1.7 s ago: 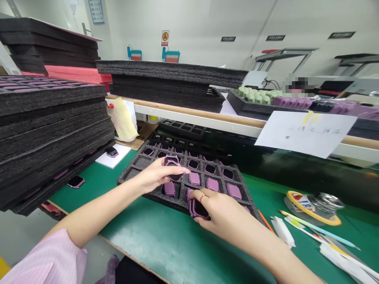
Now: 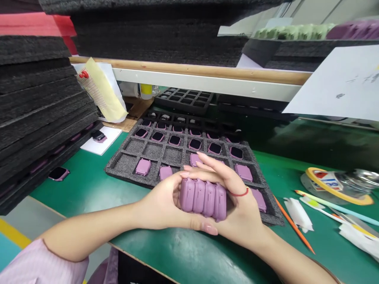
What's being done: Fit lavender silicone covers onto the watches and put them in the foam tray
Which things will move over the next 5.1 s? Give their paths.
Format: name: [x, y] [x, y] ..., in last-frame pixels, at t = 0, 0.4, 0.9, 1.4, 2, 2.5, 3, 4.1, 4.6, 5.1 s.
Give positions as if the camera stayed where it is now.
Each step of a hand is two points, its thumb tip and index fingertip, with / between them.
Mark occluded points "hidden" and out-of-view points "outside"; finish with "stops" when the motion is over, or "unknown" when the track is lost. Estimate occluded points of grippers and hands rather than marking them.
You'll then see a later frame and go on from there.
stack of lavender watches: [203, 198] [200, 198] [200, 198] [193, 198] [190, 200] [191, 202] [190, 198] [188, 194] stops
left hand: [227, 238]/[222, 188] [219, 233]/[216, 195] [217, 226]/[212, 198] [217, 208]/[208, 207] [212, 229]/[209, 191] [204, 211]/[209, 190] [201, 201]/[205, 187] [197, 195]/[203, 181] stops
right hand: [183, 213]/[200, 155] [182, 212]/[196, 157] [182, 206]/[199, 156] [180, 204]/[195, 158] [177, 217]/[179, 170] [191, 202]/[179, 171] [195, 196]/[179, 171] [193, 191]/[180, 167] [193, 189]/[180, 167] [200, 192]/[181, 172]

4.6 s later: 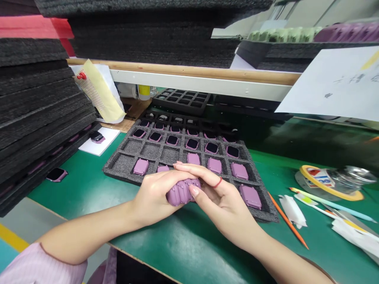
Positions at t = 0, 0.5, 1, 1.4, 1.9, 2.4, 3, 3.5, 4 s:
stack of lavender watches: [183, 192] [185, 193] [184, 192] [184, 191] [182, 188] [190, 198] stops
orange stick tool: [288, 220] [288, 220] [288, 220] [288, 220] [288, 220] [289, 197] [262, 252] [250, 238] [247, 247]
left hand: [192, 193]/[197, 180] [194, 195]/[199, 181] [190, 190]/[197, 177] [190, 190]/[196, 176] [196, 200]/[194, 176] [203, 210]/[205, 187] [200, 209]/[205, 189] [201, 207]/[203, 188] [198, 205]/[204, 189]
right hand: [189, 187]/[176, 166] [196, 190]/[177, 171] [196, 186]/[181, 169] [195, 186]/[179, 167] [260, 157]/[244, 148] [292, 204]/[286, 196] [223, 223]/[213, 225] [217, 214]/[201, 206] [216, 219]/[201, 213]

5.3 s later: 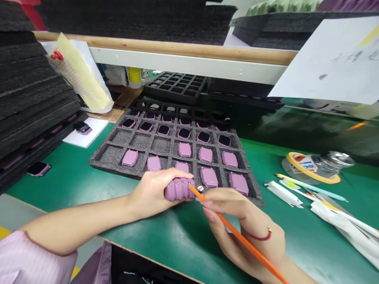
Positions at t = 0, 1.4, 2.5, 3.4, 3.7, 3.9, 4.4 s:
stack of lavender watches: [179, 189] [181, 189] [179, 188] [179, 190] [181, 193] [181, 202] [177, 202]
orange stick tool: [238, 235] [215, 236] [234, 230] [223, 244] [314, 230] [292, 195] [288, 204]
left hand: [188, 197]/[191, 178] [190, 197]/[193, 178] [190, 198]/[192, 178] [189, 197]/[192, 180] [193, 205]/[195, 182] [192, 212]/[198, 190] [191, 213]/[195, 190]
right hand: [211, 208]/[206, 212] [203, 210]/[193, 218] [203, 206]/[200, 209] [203, 209]/[192, 218] [238, 193]/[234, 194] [275, 189]/[260, 183] [201, 197]/[193, 157]

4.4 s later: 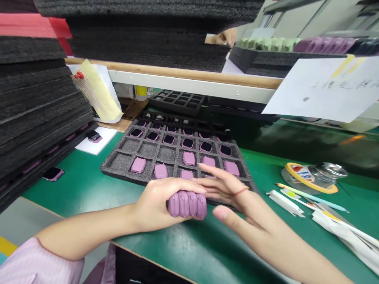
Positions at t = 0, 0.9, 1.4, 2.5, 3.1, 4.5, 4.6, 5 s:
stack of lavender watches: [187, 205] [194, 193] [187, 192] [183, 184] stops
orange stick tool: [286, 208] [275, 227] [275, 227] [271, 166] [221, 223] [215, 220] stops
left hand: [199, 216]/[204, 194] [204, 211]/[207, 186] [208, 220]/[193, 182] [202, 208]/[189, 159] [194, 197]/[186, 173] stops
right hand: [209, 200]/[200, 164] [178, 202]/[200, 151] [172, 203]/[186, 156] [260, 176]/[264, 162] [192, 208]/[192, 207] [190, 202]/[189, 207] [190, 202]/[189, 208] [193, 203]/[190, 207]

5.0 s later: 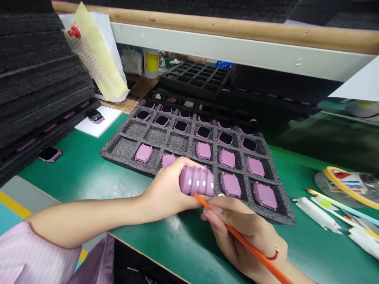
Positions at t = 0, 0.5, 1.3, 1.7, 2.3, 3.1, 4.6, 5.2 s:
orange stick tool: [243, 241] [243, 240] [273, 241] [270, 240] [274, 241] [281, 244] [323, 228] [299, 239]
left hand: [210, 203]/[202, 172] [209, 202]/[202, 172] [211, 205]/[202, 173] [212, 205]/[202, 174] [211, 205]/[202, 172] [213, 203]/[202, 173] [221, 207]/[198, 167] [213, 197]/[198, 170]
right hand: [209, 208]/[206, 215] [209, 207]/[210, 216] [212, 203]/[216, 215] [210, 202]/[216, 216] [212, 204]/[218, 218] [213, 202]/[219, 216] [304, 217]/[295, 208] [335, 206]/[325, 201]

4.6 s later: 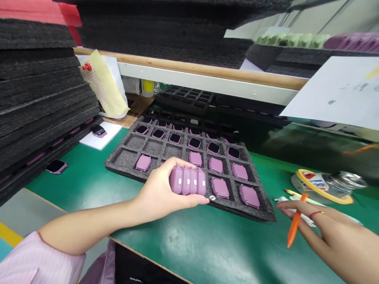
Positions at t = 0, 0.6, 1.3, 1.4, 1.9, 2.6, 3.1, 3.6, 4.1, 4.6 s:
orange stick tool: [297, 220] [282, 233] stops
small rolled white wipe: [296, 210] [296, 210] [226, 197] [215, 192] [193, 192] [194, 191] [208, 179] [184, 195] [192, 197] [221, 186]
left hand: [210, 202]/[191, 172] [206, 197]/[193, 176] [210, 205]/[195, 181] [209, 206]/[195, 182] [204, 204]/[193, 181] [204, 206]/[194, 181] [209, 208]/[194, 181] [202, 206]/[194, 183] [204, 208]/[195, 181] [205, 207]/[193, 180]
right hand: [282, 213]/[276, 206] [307, 203]/[301, 200] [211, 194]/[208, 191] [200, 190]/[198, 192] [198, 188]/[192, 190] [200, 188]/[193, 189] [204, 179]/[202, 180] [193, 187]/[186, 193] [202, 191]/[195, 193] [221, 184]/[219, 185]

